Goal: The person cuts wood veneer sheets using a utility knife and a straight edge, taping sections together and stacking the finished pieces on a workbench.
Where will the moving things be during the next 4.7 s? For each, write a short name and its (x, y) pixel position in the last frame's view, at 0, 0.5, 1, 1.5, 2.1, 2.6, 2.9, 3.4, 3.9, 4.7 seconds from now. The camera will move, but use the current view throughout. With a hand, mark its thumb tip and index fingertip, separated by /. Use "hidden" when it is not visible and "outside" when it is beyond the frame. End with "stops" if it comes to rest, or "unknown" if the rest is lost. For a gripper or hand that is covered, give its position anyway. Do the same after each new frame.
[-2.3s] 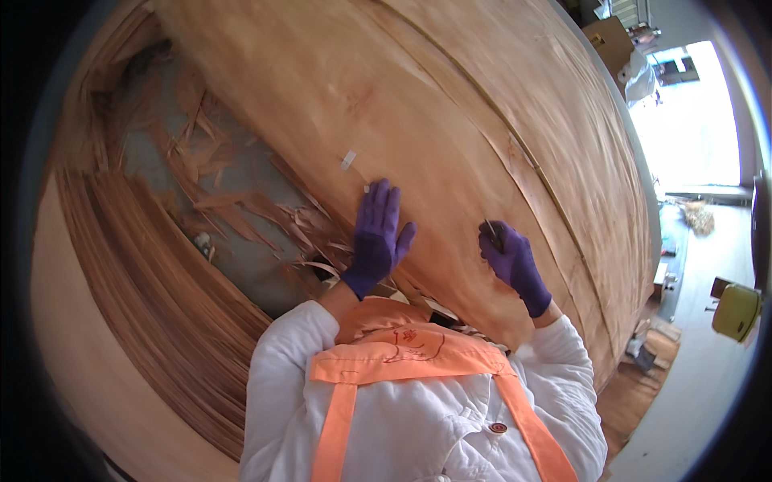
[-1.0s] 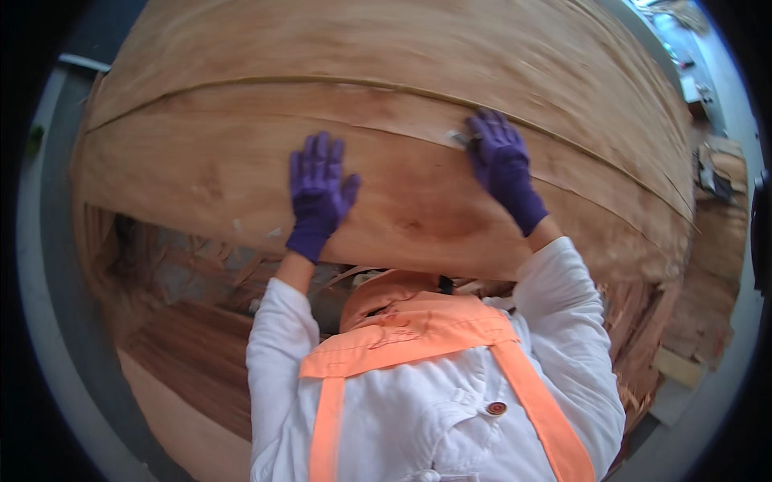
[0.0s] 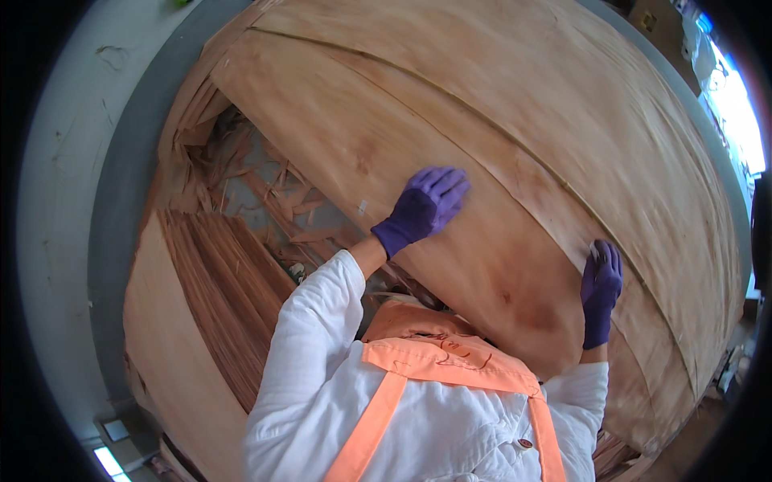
utility knife: (596, 255) (542, 240) (514, 168) (537, 166) (394, 59) outside outside outside (369, 2) (347, 95)
white tape strip: hidden hidden hidden hidden outside outside outside outside outside (341, 71)
left hand: (458, 205)/(465, 181) (436, 156)/(442, 135) (442, 160)/(451, 137) (419, 124)/(422, 103) outside outside outside outside unknown
right hand: (594, 255)/(600, 240) (540, 235)/(546, 225) (502, 174)/(516, 176) (528, 160)/(535, 155) (390, 61)/(393, 55) outside outside outside outside/(366, 6) (344, 82)/(345, 86)

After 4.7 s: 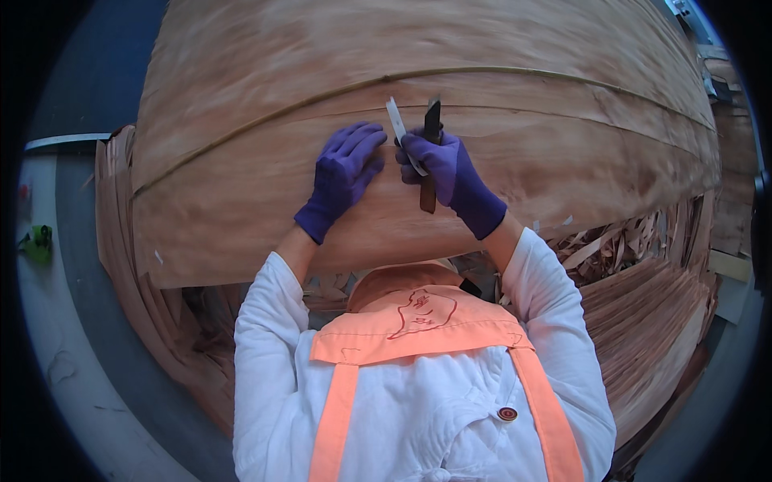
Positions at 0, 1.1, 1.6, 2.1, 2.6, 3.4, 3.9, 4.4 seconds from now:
utility knife: (431, 151) (532, 150) (573, 162) (550, 144) (538, 130) (607, 137) (605, 128) (609, 146)
white tape strip: (399, 128) (512, 144) (554, 142) (535, 135) (558, 131) (591, 125) (591, 113) (597, 129)
left hand: (378, 160)/(382, 133) (411, 159)/(428, 134) (509, 162)/(517, 135) (516, 151)/(529, 127) (512, 149)/(518, 135) (522, 144)/(531, 130) (542, 137)/(553, 110) (548, 137)/(548, 97)
right hand: (410, 137)/(406, 142) (517, 154)/(515, 158) (559, 151)/(554, 154) (535, 135)/(531, 140) (529, 138)/(531, 143) (593, 129)/(590, 126) (595, 115)/(589, 113) (598, 132)/(594, 130)

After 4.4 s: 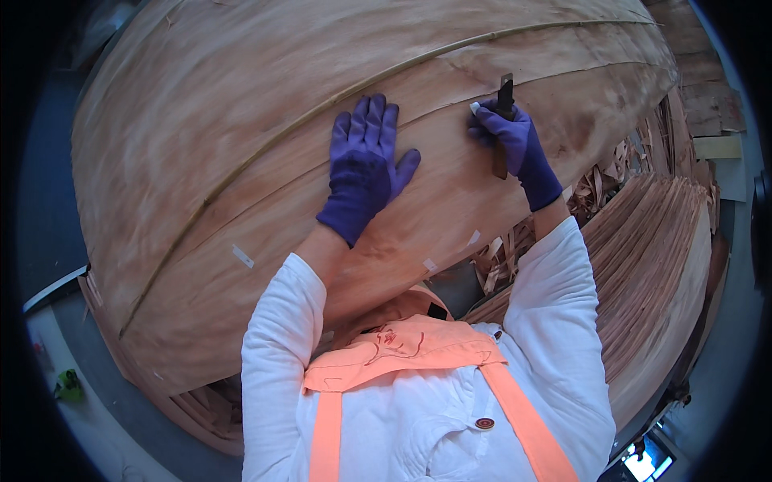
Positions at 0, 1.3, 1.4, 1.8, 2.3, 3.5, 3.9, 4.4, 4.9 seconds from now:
utility knife: (504, 118) (465, 92) (461, 89) (462, 89) (487, 118) (493, 174) (409, 225) (381, 236) (368, 234)
white tape strip: (475, 108) (437, 104) (434, 101) (440, 102) (459, 119) (461, 177) (372, 236) (358, 244) (343, 251)
left hand: (412, 151)/(391, 104) (413, 147)/(416, 111) (414, 148)/(419, 113) (414, 147)/(418, 112) (401, 138)/(403, 103) (373, 228)/(358, 191) (372, 261)/(384, 246) (350, 262)/(353, 251) (221, 326)/(202, 323)
right hand: (480, 109)/(477, 107) (443, 102)/(446, 94) (439, 100)/(440, 92) (443, 98)/(445, 91) (467, 116)/(469, 111) (462, 176)/(466, 168) (388, 241)/(387, 223) (364, 258)/(359, 241) (348, 258)/(345, 240)

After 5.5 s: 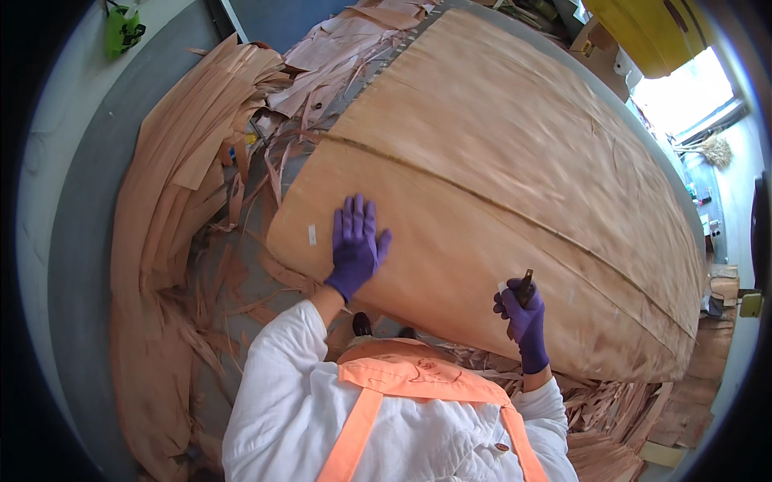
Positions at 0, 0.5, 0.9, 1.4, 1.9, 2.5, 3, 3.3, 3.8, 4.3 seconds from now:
utility knife: (525, 290) (451, 221) (395, 163) (398, 129) (405, 143) (383, 176) (479, 319) (514, 329) (530, 321) (517, 341)
white tape strip: (502, 288) (430, 210) (381, 150) (387, 119) (396, 133) (393, 166) (493, 304) (519, 312) (516, 313) (513, 314)
left hand: (387, 233)/(371, 203) (319, 220)/(316, 193) (238, 193)/(241, 173) (270, 126)/(280, 109) (365, 98)/(388, 91) (375, 107)/(397, 107) (420, 115)/(442, 113) (415, 114)/(438, 113) (414, 111)/(437, 111) unknown
right hand: (507, 290)/(510, 284) (433, 211)/(438, 210) (382, 150)/(390, 152) (389, 115)/(397, 122) (397, 129)/(402, 139) (397, 164)/(397, 175) (499, 306)/(494, 306) (527, 314)/(522, 315) (522, 307)/(510, 316) (514, 319)/(504, 333)

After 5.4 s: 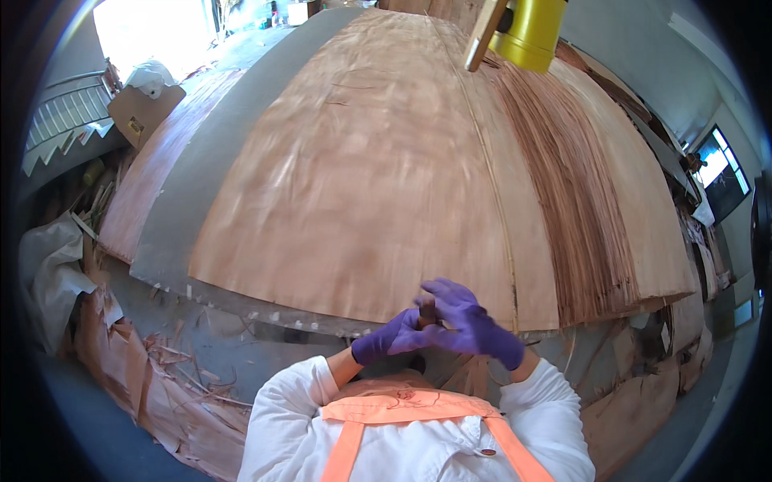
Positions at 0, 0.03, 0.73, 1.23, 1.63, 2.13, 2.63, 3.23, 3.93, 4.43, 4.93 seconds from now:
utility knife: (427, 313) (418, 312) (279, 336) (173, 273) (155, 227) (214, 245) (171, 178) (148, 191) (261, 277) (593, 246) (691, 227)
large wood veneer sheet: (386, 151) (386, 151) (386, 151) (386, 151) (386, 151) (385, 164) (399, 156) (388, 153) (409, 187) (486, 179) (596, 212)
long bamboo stick: (492, 175) (492, 175) (504, 165) (399, 138) (249, 247) (139, 277) (242, 280) (432, 376) (498, 371) (598, 342) (662, 345)
left hand: (440, 331)/(451, 316) (430, 331)/(441, 317) (291, 335)/(301, 323) (181, 267)/(189, 255) (161, 232)/(169, 224) (221, 252)/(211, 250) (182, 188)/(191, 195) (163, 198)/(166, 210) (273, 284)/(267, 285) (603, 243)/(603, 248) (693, 232)/(695, 230)
right hand: (429, 326)/(423, 299) (439, 319)/(436, 295) (531, 268)/(534, 267) (449, 347)/(448, 346) (342, 398)/(344, 398) (345, 425)/(348, 421) (348, 445)/(351, 439) (442, 443)/(446, 434) (505, 339)/(511, 320) (620, 334)/(620, 316) (698, 314)/(697, 299)

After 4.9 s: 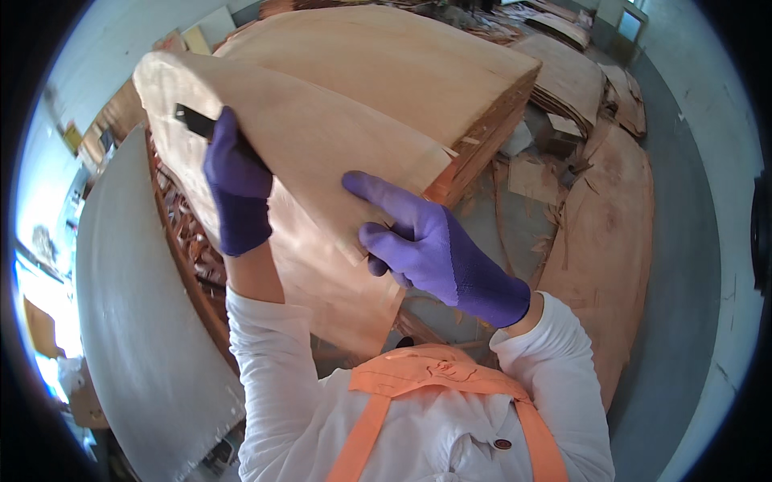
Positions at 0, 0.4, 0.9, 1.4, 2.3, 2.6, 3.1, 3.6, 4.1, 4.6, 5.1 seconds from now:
utility knife: (211, 129) outside (420, 18) (446, 38) (397, 165) (396, 175) (394, 177) (370, 110) (365, 125) (361, 156) (363, 180)
large wood veneer sheet: (277, 169) (379, 75) (393, 52) (363, 59) (382, 78) (372, 78) (379, 71) (381, 55) (374, 54) (369, 59) (369, 87)
long bamboo stick: (422, 279) (582, 112) (562, 56) (530, 64) (521, 71) (528, 72) (530, 66) (503, 54) (492, 52) (487, 54) hidden
left hand: (229, 117)/(248, 97) outside outside (452, 40)/(446, 36) (403, 157)/(399, 158) (399, 164)/(397, 167) (385, 167)/(378, 169) (377, 105)/(371, 103) (373, 117)/(364, 116) (369, 148)/(364, 147) (370, 170)/(366, 169)
right hand: (365, 230)/(352, 186) (537, 45)/(503, 27) (531, 14)/(514, 6) (504, 39)/(494, 33) (500, 60)/(494, 60) (503, 60)/(501, 62) (499, 50)/(497, 52) (497, 45)/(495, 48) (487, 44)/(484, 46) (484, 46)/(480, 48) (488, 60)/(486, 62)

